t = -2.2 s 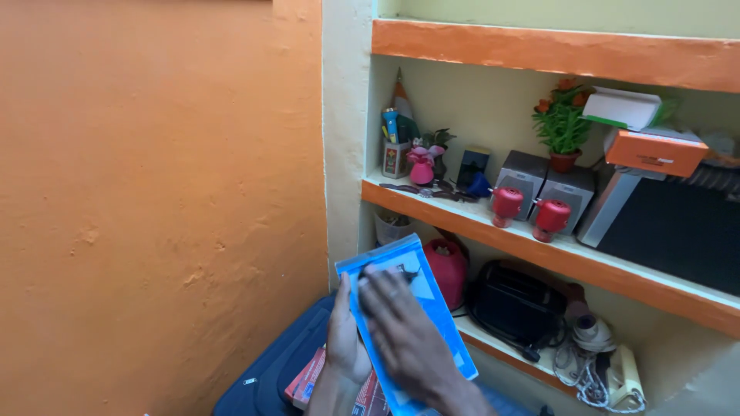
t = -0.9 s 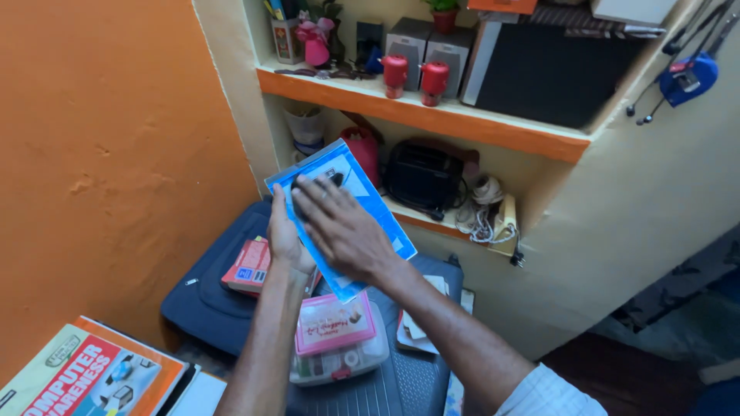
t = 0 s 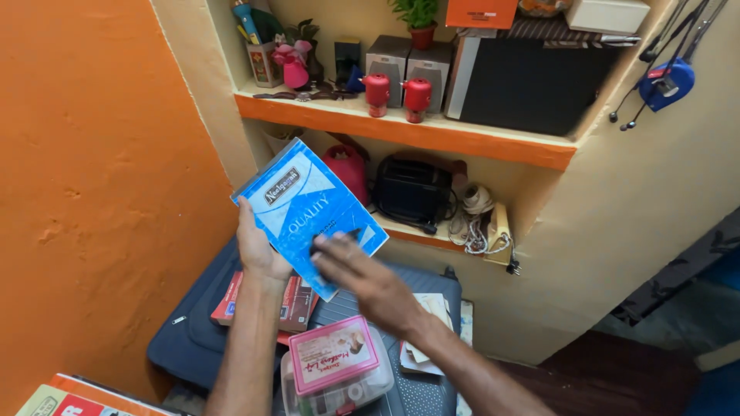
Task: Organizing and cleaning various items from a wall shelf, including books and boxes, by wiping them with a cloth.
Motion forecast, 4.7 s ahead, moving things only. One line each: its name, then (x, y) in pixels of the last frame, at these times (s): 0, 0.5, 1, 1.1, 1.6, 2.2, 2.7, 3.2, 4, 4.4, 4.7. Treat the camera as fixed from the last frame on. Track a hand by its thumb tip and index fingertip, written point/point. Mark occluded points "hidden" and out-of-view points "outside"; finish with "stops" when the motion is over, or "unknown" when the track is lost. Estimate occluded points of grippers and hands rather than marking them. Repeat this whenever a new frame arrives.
blue notepad: (309, 217) (341, 219) (328, 217) (330, 216) (330, 202) (317, 196) (339, 185) (316, 178) (279, 49) outside outside
dark cloth: (332, 245) (293, 194) (374, 181) (366, 177) (321, 217) (335, 181) (296, 168) (390, 174) (348, 62) outside outside
left hand: (239, 196)/(280, 178) (274, 199)/(296, 186) (262, 192)/(289, 184) (265, 190)/(287, 183) (280, 199)/(303, 190) (288, 210)/(304, 197) (288, 202)/(300, 192) (252, 189)/(270, 181) (244, 69)/(247, 48) outside outside
right hand: (359, 271)/(319, 250) (320, 226)/(282, 193) (372, 160)/(345, 169) (351, 188)/(341, 182) (339, 239)/(313, 215) (344, 194)/(328, 164) (332, 187)/(302, 148) (386, 181)/(375, 167) (319, 67)/(333, 47) outside outside

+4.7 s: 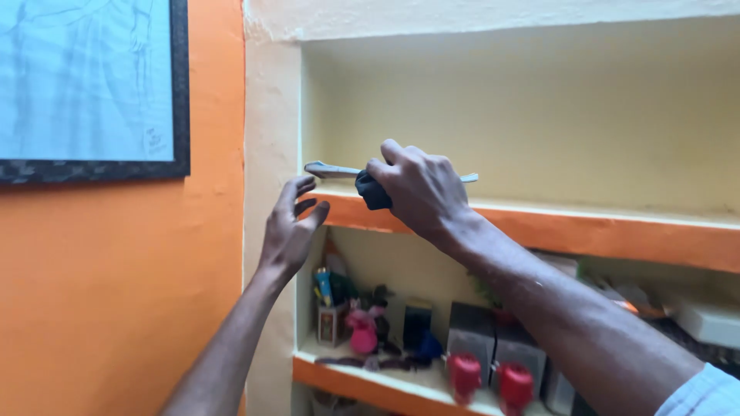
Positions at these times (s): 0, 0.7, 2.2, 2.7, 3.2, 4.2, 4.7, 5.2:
blue notepad: (376, 173) (350, 179) (364, 207) stops
dark cloth: (372, 190) (353, 191) (358, 299) outside outside outside outside outside
left hand: (324, 204)/(310, 177) (337, 184)/(317, 168) (320, 299)/(323, 282) outside outside outside outside outside
right hand: (390, 182)/(379, 176) (368, 192)/(361, 186) (349, 305)/(340, 291) outside outside outside outside outside

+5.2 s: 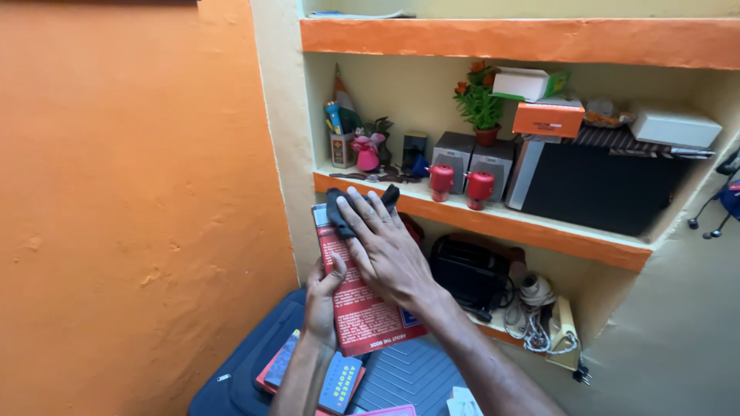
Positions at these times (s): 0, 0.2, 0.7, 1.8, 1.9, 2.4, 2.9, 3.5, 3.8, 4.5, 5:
dark cloth: (353, 208) (341, 235) (385, 259) (375, 269) (365, 289) (383, 267) (379, 230) (396, 222) (432, 227) (398, 107) (496, 19)
thick red and black Quicker Maths book: (364, 281) (362, 272) (349, 262) (348, 258) (357, 269) (359, 276) (359, 280) (358, 276) (363, 265) (381, 135) (381, 108)
left hand: (336, 256)/(348, 242) (321, 253)/(341, 239) (310, 247)/(336, 234) (322, 263)/(358, 266) (311, 270)/(345, 259) (286, 276)/(327, 251) (297, 285)/(331, 261) (294, 284)/(329, 257) (292, 272)/(331, 243) (390, 173)/(332, 94) (361, 108)/(341, 75)
right hand: (349, 243)/(344, 199) (339, 276)/(329, 233) (380, 292)/(379, 249) (383, 289)/(377, 250) (390, 300)/(370, 266) (399, 288)/(385, 244) (376, 247)/(380, 211) (389, 241)/(391, 206) (418, 229)/(413, 237) (386, 128)/(404, 79) (488, 8)/(468, 38)

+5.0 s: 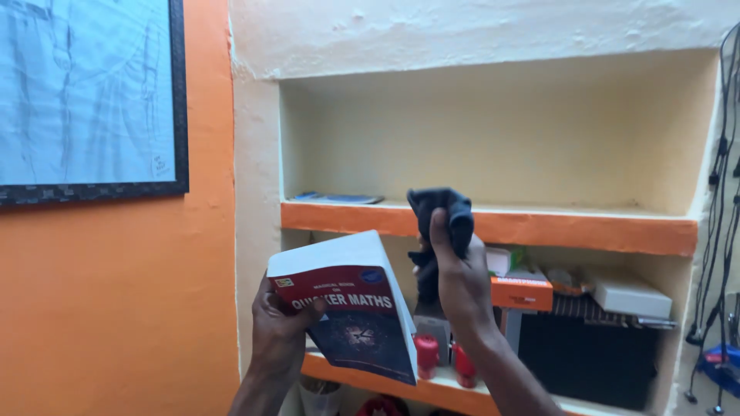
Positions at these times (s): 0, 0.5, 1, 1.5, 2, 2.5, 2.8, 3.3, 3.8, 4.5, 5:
dark cloth: (441, 229) (387, 254) (343, 162) (338, 184) (337, 195) (335, 191) (335, 188) (337, 185) (339, 227) outside outside
thick red and black Quicker Maths book: (347, 306) (338, 235) (337, 161) (331, 189) (331, 201) (336, 202) (336, 202) (336, 199) (334, 204) hidden hidden
left hand: (326, 302)/(307, 268) (332, 243)/(312, 219) (338, 189)/(310, 161) (337, 211)/(300, 178) (337, 216)/(322, 193) (336, 215)/(322, 192) (334, 214)/(319, 201) (336, 210)/(320, 190) (333, 236)/(319, 206) outside outside
right hand: (433, 223)/(420, 239) (365, 273)/(379, 235) (363, 164)/(353, 147) (342, 197)/(341, 179) (345, 204)/(343, 190) (352, 195)/(343, 185) (349, 192)/(340, 183) (351, 190)/(341, 180) (345, 231)/(340, 219) outside outside

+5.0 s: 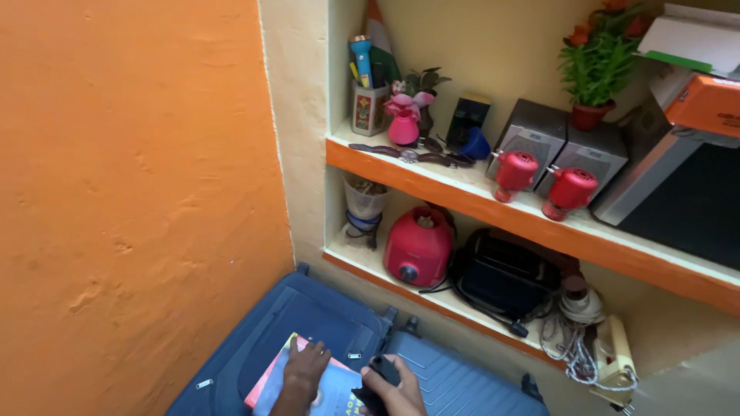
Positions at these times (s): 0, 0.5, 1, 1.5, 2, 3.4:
dark cloth: (378, 381) (377, 386) (380, 384) (380, 264) (406, 245) (419, 252)
blue Ashneer Grover book: (314, 391) (309, 397) (314, 391) (397, 288) (420, 284) (414, 219)
left hand: (313, 389)/(326, 351) outside/(315, 362) (291, 415)/(297, 386) (355, 268)/(363, 247) (364, 249)/(388, 227) (359, 203)/(376, 193)
right hand: (363, 370)/(369, 366) (395, 349)/(379, 361) (395, 367)/(374, 352) (372, 308)/(372, 259) (405, 291)/(404, 231) (424, 290)/(418, 243)

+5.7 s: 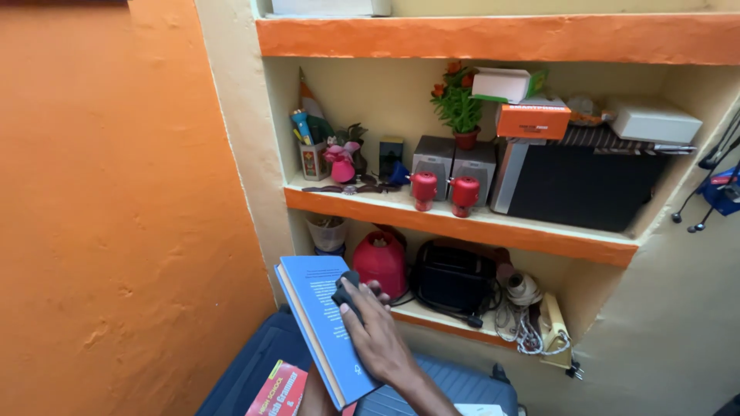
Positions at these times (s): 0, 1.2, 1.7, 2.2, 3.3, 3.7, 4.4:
dark cloth: (351, 290) outside outside outside (303, 198) (301, 388) outside
blue Ashneer Grover book: (332, 326) outside outside outside hidden hidden hidden
red English grammar book: (289, 395) (289, 395) (289, 395) (289, 395) (289, 395) (289, 395) outside
left hand: (282, 383)/(333, 369) outside outside outside (268, 224)/(264, 211) outside/(276, 398) outside
right hand: (342, 311)/(345, 282) outside outside outside (309, 205)/(294, 177) (310, 395)/(290, 368) outside/(304, 402)

